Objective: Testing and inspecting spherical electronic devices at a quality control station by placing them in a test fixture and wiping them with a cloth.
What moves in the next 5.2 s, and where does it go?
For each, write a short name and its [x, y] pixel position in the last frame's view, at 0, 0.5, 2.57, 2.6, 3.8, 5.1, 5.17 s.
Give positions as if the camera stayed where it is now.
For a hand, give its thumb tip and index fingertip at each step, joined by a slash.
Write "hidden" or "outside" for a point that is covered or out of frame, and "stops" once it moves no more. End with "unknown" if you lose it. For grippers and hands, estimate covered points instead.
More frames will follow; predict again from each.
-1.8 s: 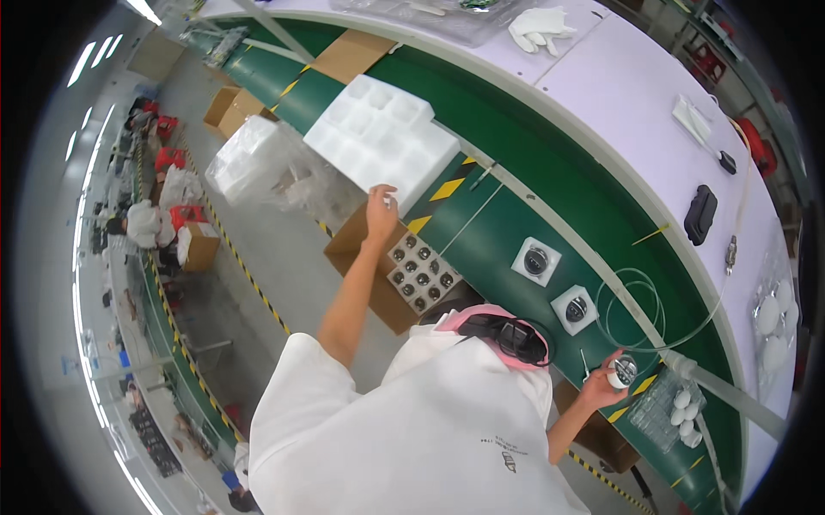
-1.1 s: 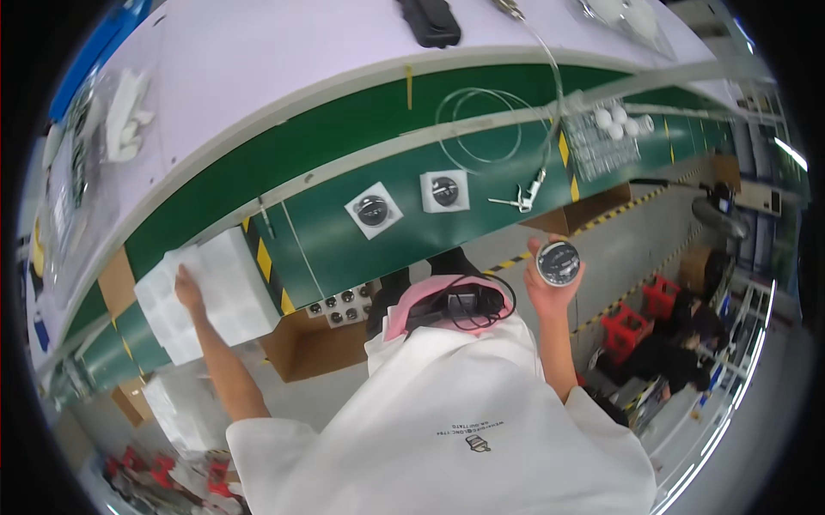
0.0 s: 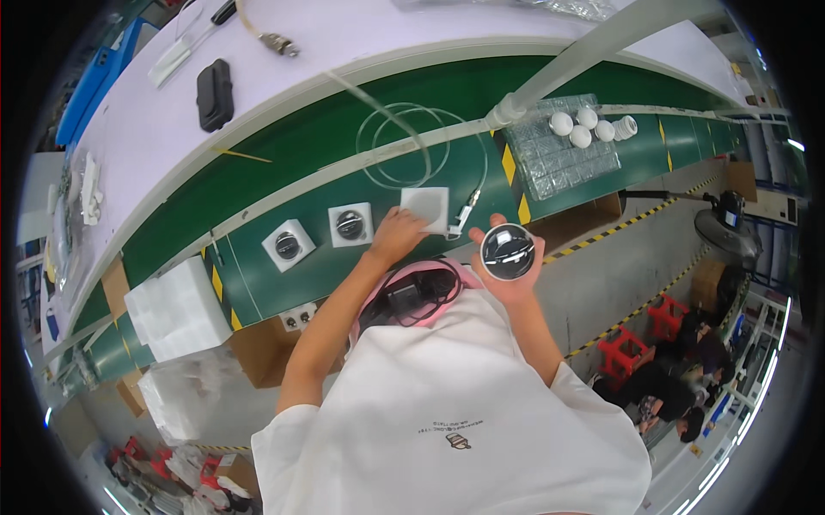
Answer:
spherical display device: [508, 252] [522, 226] [513, 214] [513, 214] [488, 221] [479, 210] [478, 209]
white foam holder: [425, 209] [398, 212] [399, 210] [397, 215] [407, 229] [413, 233] [413, 234]
left hand: [425, 235]/[425, 225] [404, 235]/[398, 223] [399, 230]/[397, 217] [399, 235]/[395, 222] [388, 239]/[390, 231] [398, 231]/[389, 220] [397, 229]/[387, 218]
right hand: [537, 234]/[499, 224] [545, 204]/[512, 199] [528, 198]/[508, 193] [527, 197]/[507, 193] [507, 197]/[471, 196] [496, 185]/[463, 190] [495, 183]/[461, 189]

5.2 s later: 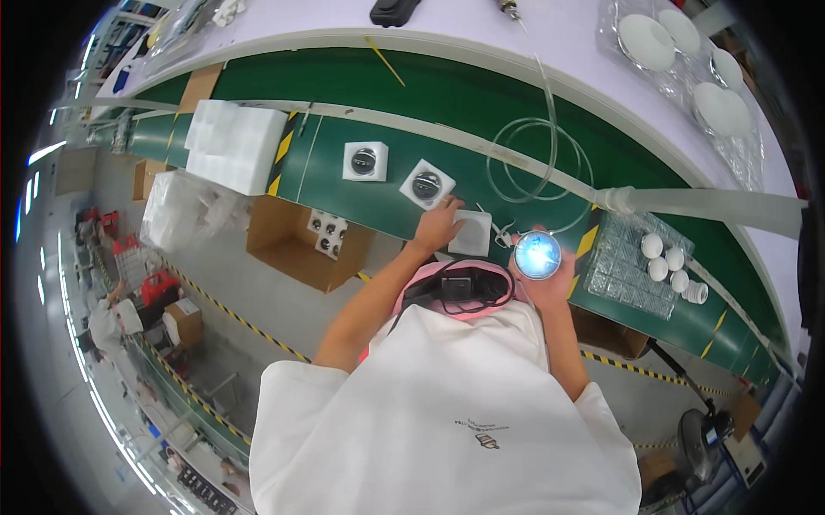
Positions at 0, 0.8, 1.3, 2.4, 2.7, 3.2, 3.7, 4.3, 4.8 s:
spherical display device: [538, 255] [503, 242] [498, 245] hidden hidden hidden hidden [306, 150] [306, 150]
white foam holder: [470, 233] [465, 219] [465, 219] [481, 229] [468, 227] [455, 236] [317, 173] [306, 150] [306, 150]
spherical display device: [651, 245] [651, 245] [651, 245] [651, 245] [651, 245] [650, 257] [515, 248] [415, 219] [397, 203]
left hand: [461, 219]/[461, 204] [507, 273]/[514, 207] [504, 272]/[510, 215] [473, 244]/[479, 190] [466, 242]/[475, 192] [457, 247]/[467, 216] [325, 183]/[321, 155] [297, 156]/[292, 141] [229, 147]/[224, 146]
right hand: [566, 247]/[537, 229] [529, 231]/[506, 215] [523, 237]/[501, 220] [599, 259]/[605, 256] [640, 244]/[659, 236] [643, 256]/[659, 248] [539, 257]/[517, 229] [442, 216]/[428, 187] [426, 201]/[408, 175]

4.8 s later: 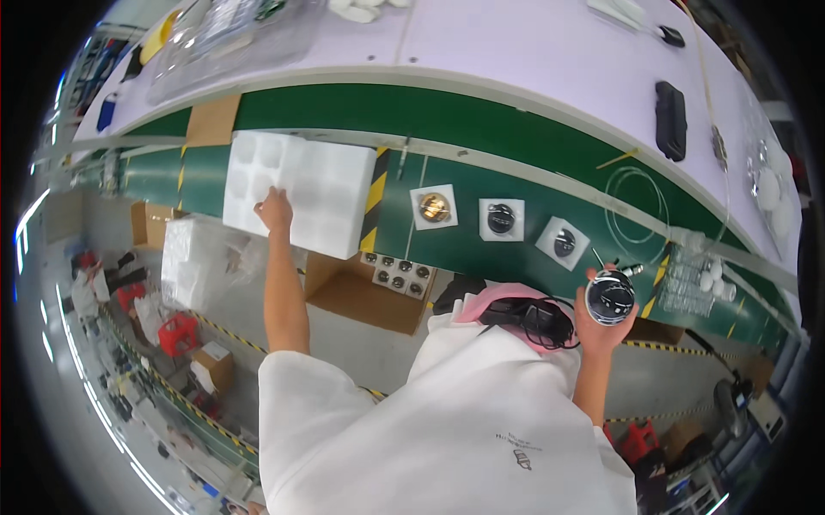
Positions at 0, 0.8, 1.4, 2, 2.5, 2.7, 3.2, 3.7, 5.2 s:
spherical display device: [434, 207] [437, 206] [438, 204] [565, 363] [552, 396] [552, 394] [568, 375] [559, 384] [574, 391]
white foam holder: [434, 207] [437, 206] [439, 205] [586, 353] [564, 411] [561, 410] [579, 385] [569, 389] [578, 389]
spherical display device: [610, 299] [603, 303] [608, 310] [650, 370] [619, 378] [614, 379] [612, 338] [613, 336] [628, 365]
left hand: [286, 191]/[276, 190] [443, 216]/[420, 197] [439, 214]/[417, 194] [525, 357]/[523, 316] [514, 411]/[544, 365] [513, 409]/[556, 358] [526, 386]/[565, 364] [539, 393]/[571, 377] [526, 390]/[550, 369]
right hand: [636, 299]/[610, 268] [629, 304]/[604, 274] [630, 312]/[609, 279] [670, 370]/[642, 316] [647, 360]/[607, 348] [646, 358]/[601, 345] [638, 322]/[609, 307] [630, 327]/[612, 302] [656, 356]/[636, 329]

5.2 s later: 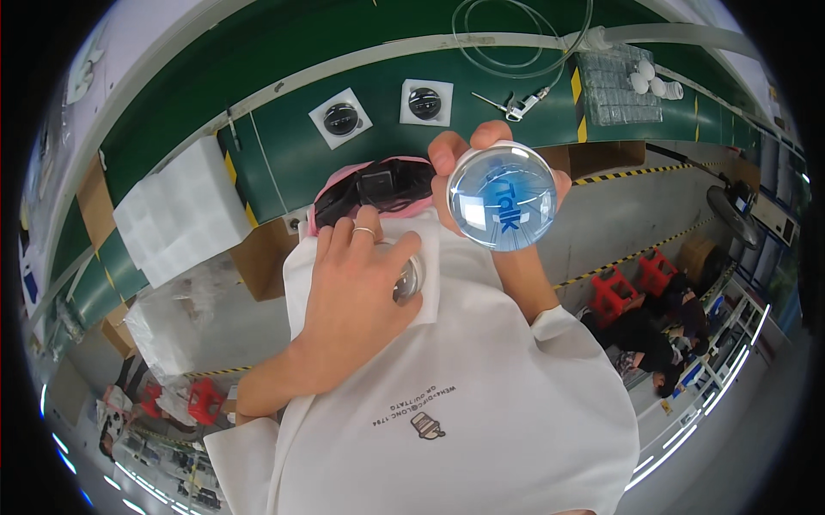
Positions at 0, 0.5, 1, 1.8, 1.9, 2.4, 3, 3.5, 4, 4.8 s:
spherical display device: [405, 277] [406, 278] [408, 279] [407, 280] [403, 275] [307, 189] [252, 137] [286, 140] stops
white foam holder: [412, 270] [414, 273] [416, 273] [416, 274] [412, 273] [411, 271] [266, 138] [292, 137] stops
spherical display device: [501, 196] [499, 202] [495, 196] [494, 195] [492, 199] [497, 193] [498, 194] [511, 191] [489, 164] [471, 166]
left hand: [403, 290]/[414, 251] [405, 290]/[414, 249] [406, 292]/[415, 251] [405, 293]/[412, 253] [401, 292]/[408, 252] [391, 279]/[410, 201] [266, 142]/[245, 113] [284, 144]/[264, 125] [171, 224]/[163, 226] [148, 256]/[156, 246]
right hand: [570, 164]/[484, 135] [558, 201]/[482, 144] [574, 167]/[470, 139] [571, 171]/[474, 140] [569, 171]/[471, 140] [575, 172]/[477, 129] [558, 177]/[483, 138] [569, 185]/[492, 141] [544, 148]/[471, 118] [533, 138]/[448, 121]

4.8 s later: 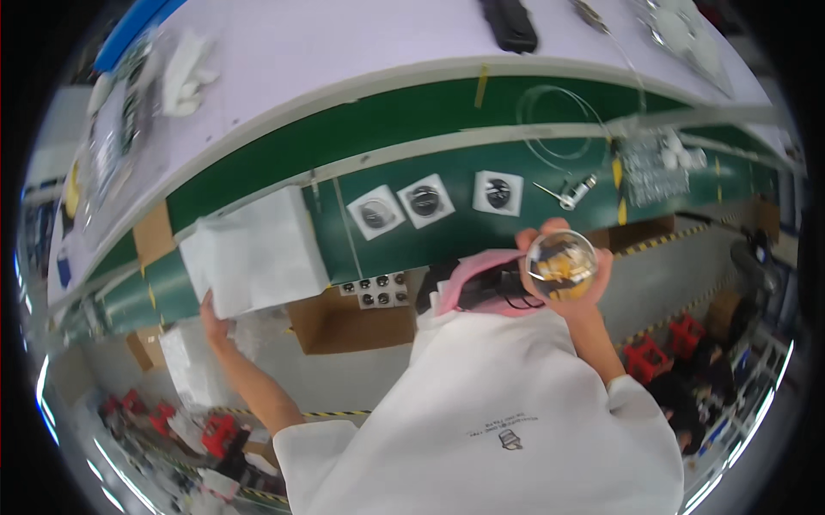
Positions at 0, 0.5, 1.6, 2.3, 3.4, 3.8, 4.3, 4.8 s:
spherical display device: [562, 265] [597, 246] [620, 275] [679, 230] [603, 207] [540, 207] [524, 204] [518, 207]
white foam holder: [232, 290] [281, 255] [509, 209] [541, 204] [598, 187] [544, 203] [531, 204] [530, 202]
white foam pocket sheet: [210, 257] [236, 256] [214, 260] stops
left hand: [208, 290]/[217, 282] [261, 278]/[258, 273] [494, 243]/[492, 233] [539, 233]/[542, 210] [610, 223]/[600, 194] [551, 211]/[520, 201] [530, 204]/[503, 209] [522, 212]/[499, 204]
right hand: [604, 245]/[548, 230] [621, 224]/[581, 213] [650, 263]/[616, 243] [691, 219]/[669, 209] [626, 202]/[603, 190] [632, 198]/[630, 190] [659, 172]/[666, 172] [665, 171]/[668, 150]

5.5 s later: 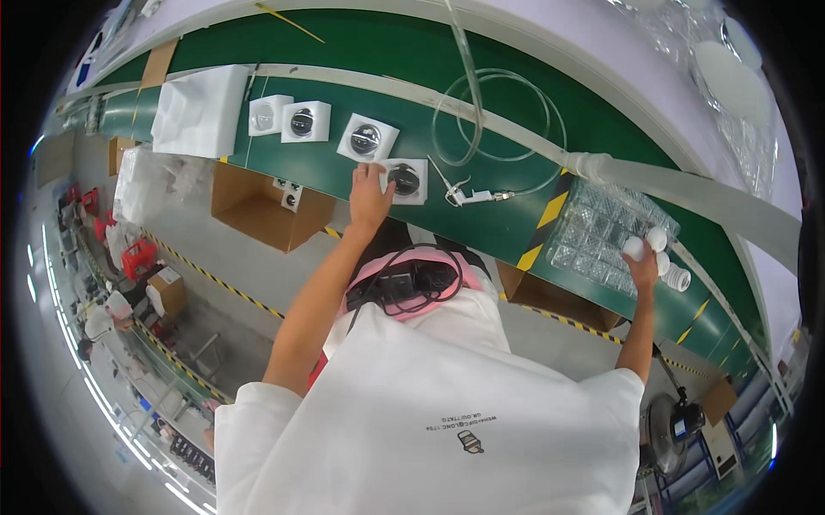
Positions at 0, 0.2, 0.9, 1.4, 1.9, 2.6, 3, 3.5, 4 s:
spherical display device: [634, 248] [615, 251] [516, 212] [533, 200] [478, 224] [269, 214] [221, 216] [229, 257] [243, 273]
white foam holder: hidden hidden [179, 113] [179, 113] [179, 113] [191, 105] [184, 118] [299, 165] [316, 163]
left hand: [395, 187]/[382, 163] [398, 184]/[372, 176] [426, 170]/[407, 176] [421, 175]/[410, 182] [237, 156]/[236, 152] [188, 100]/[189, 94] [181, 110]/[187, 99] [305, 191]/[327, 177] [323, 187]/[341, 171]
right hand: [627, 255]/[645, 237] [607, 254]/[617, 245] [524, 218]/[528, 197] [558, 203]/[543, 187] [510, 249]/[505, 192] [294, 251]/[326, 192] [248, 260]/[271, 179] [274, 309]/[295, 213] [288, 318]/[297, 236]

